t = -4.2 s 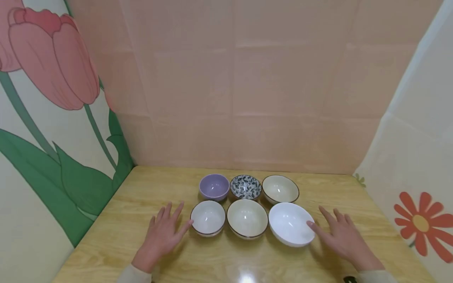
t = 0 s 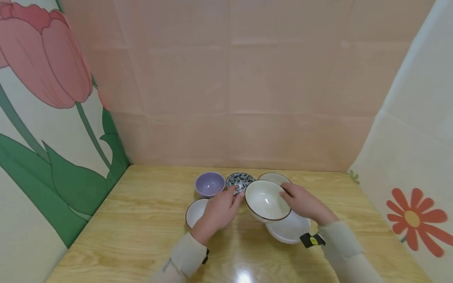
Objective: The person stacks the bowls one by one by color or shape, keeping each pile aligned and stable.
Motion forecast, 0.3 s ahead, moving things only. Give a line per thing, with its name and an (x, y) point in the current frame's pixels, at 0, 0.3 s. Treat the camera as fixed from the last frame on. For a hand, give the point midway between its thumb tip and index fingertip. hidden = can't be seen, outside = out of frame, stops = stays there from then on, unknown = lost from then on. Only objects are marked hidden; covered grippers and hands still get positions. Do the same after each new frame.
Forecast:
large cream bowl with brown rim: (268, 200) (277, 200)
right hand: (290, 192) (300, 191)

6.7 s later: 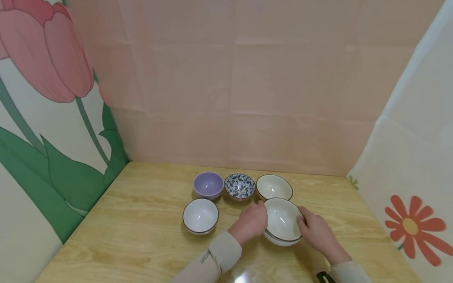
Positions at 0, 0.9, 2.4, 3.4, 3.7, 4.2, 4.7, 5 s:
right hand: (308, 213) (308, 214) (309, 213) (308, 212) (308, 212) (307, 212) (308, 194) (306, 191)

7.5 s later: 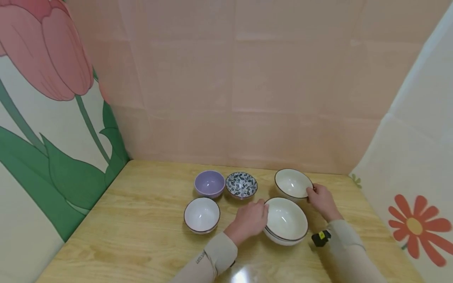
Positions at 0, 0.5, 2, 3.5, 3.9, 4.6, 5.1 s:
cream bowl with brown rim: (294, 185) (299, 183) (295, 192) (291, 202) (291, 205) (289, 209) (289, 210)
right hand: (319, 190) (326, 187) (323, 193) (318, 201) (317, 204) (316, 207) (315, 207)

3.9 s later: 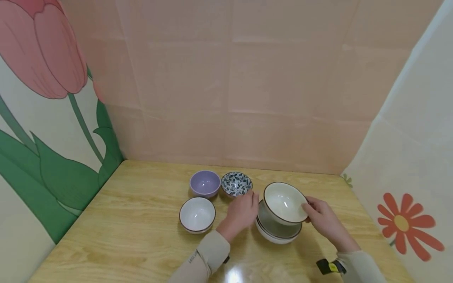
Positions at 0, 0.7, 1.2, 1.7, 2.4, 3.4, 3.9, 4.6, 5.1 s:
cream bowl with brown rim: (286, 203) (283, 207) (284, 207) (283, 209) (282, 211) stops
left hand: (269, 196) (274, 195) (275, 198) (274, 200) (274, 205) stops
right hand: (311, 202) (309, 205) (309, 205) (309, 206) (310, 205) (308, 208) stops

